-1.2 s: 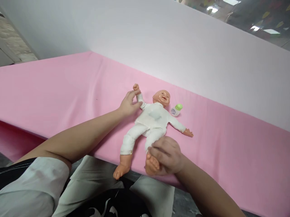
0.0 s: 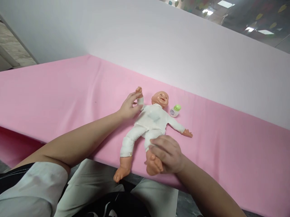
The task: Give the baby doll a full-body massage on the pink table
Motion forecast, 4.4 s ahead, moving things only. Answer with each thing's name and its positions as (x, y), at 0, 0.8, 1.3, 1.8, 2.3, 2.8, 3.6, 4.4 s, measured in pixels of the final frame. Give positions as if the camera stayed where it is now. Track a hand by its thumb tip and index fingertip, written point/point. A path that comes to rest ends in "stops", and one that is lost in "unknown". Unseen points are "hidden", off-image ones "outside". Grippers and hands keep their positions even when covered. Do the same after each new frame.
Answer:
left hand: (142, 106)/(143, 95) (134, 98)/(133, 92) (149, 119)/(154, 109) (142, 105)/(140, 95) (142, 105)/(140, 95) (150, 117)/(153, 109) (145, 111)/(147, 101) (136, 104)/(135, 96)
right hand: (152, 158)/(149, 150) (146, 168)/(144, 164) (161, 137)/(162, 129) (155, 151)/(155, 146) (150, 162)/(149, 157) (162, 133)/(163, 121) (155, 150)/(153, 141) (138, 170)/(137, 161)

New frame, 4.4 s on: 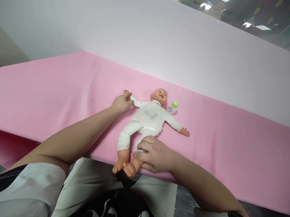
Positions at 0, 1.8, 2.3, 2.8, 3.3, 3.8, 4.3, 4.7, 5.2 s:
baby doll with white cloth body: (150, 116) (138, 116) (142, 112) (149, 109) (153, 110) stops
right hand: (136, 167)/(135, 158) (157, 129)/(151, 119) (153, 130)/(156, 114) (159, 123)/(161, 112) (156, 123)/(162, 113) (153, 132)/(161, 112) (158, 128)/(161, 116) (156, 125)/(155, 120) (156, 126)/(153, 124)

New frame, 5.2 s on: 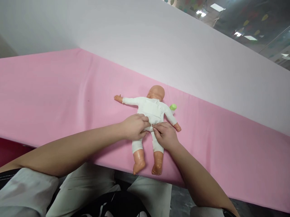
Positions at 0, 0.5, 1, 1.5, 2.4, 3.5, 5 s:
baby doll with white cloth body: (151, 113) (151, 115) (150, 118) (151, 119) (151, 119) (151, 121) (154, 126)
left hand: (146, 131)/(148, 130) (149, 127)/(149, 126) (150, 128)/(146, 130) (148, 128)/(152, 124) (148, 125)/(154, 117) (149, 126)/(152, 112) (153, 144)/(163, 124)
right hand: (155, 128)/(151, 127) (155, 128)/(153, 124) (153, 129)/(153, 130) (153, 127)/(152, 123) (157, 124)/(154, 115) (154, 125)/(157, 113) unknown

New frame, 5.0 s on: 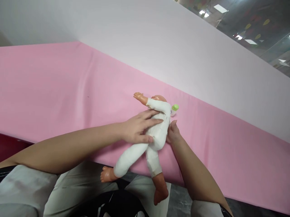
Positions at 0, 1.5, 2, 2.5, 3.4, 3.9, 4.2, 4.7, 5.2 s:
baby doll with white cloth body: (156, 125) (161, 171) (164, 161) (160, 130) (154, 119) (153, 117) (154, 113) (154, 112) (152, 115)
left hand: (155, 143)/(165, 123) (156, 157)/(167, 154) (156, 149)/(167, 139) (154, 131)/(156, 122) (147, 117)/(139, 118) unknown

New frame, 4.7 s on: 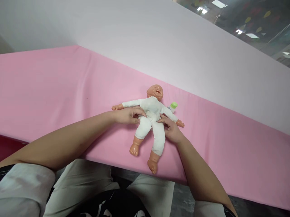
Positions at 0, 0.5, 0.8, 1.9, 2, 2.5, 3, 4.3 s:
baby doll with white cloth body: (151, 111) (150, 114) (150, 113) (149, 114) (149, 114) (147, 120) stops
left hand: (143, 123)/(147, 120) (141, 129)/(139, 126) (139, 140)/(144, 125) (139, 132)/(142, 124) (139, 133)/(140, 126) (145, 111)/(140, 111) (155, 89)/(153, 86) (153, 91)/(152, 88)
right hand: (158, 129)/(156, 124) (156, 133)/(156, 126) (153, 141)/(154, 124) (152, 136)/(153, 123) (151, 137)/(152, 124) (159, 119)/(160, 116) (159, 90)/(159, 90) (159, 93)/(159, 92)

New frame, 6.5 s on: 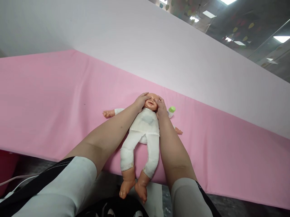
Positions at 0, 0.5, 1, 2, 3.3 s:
left hand: (150, 98)/(150, 93) (150, 96)/(150, 93) (152, 98)/(150, 93) (152, 97)/(150, 94) (152, 105)/(149, 98)
right hand: (155, 100)/(158, 97) (155, 97)/(158, 97) (154, 99)/(158, 97) (155, 100)/(158, 96) (150, 106)/(159, 100)

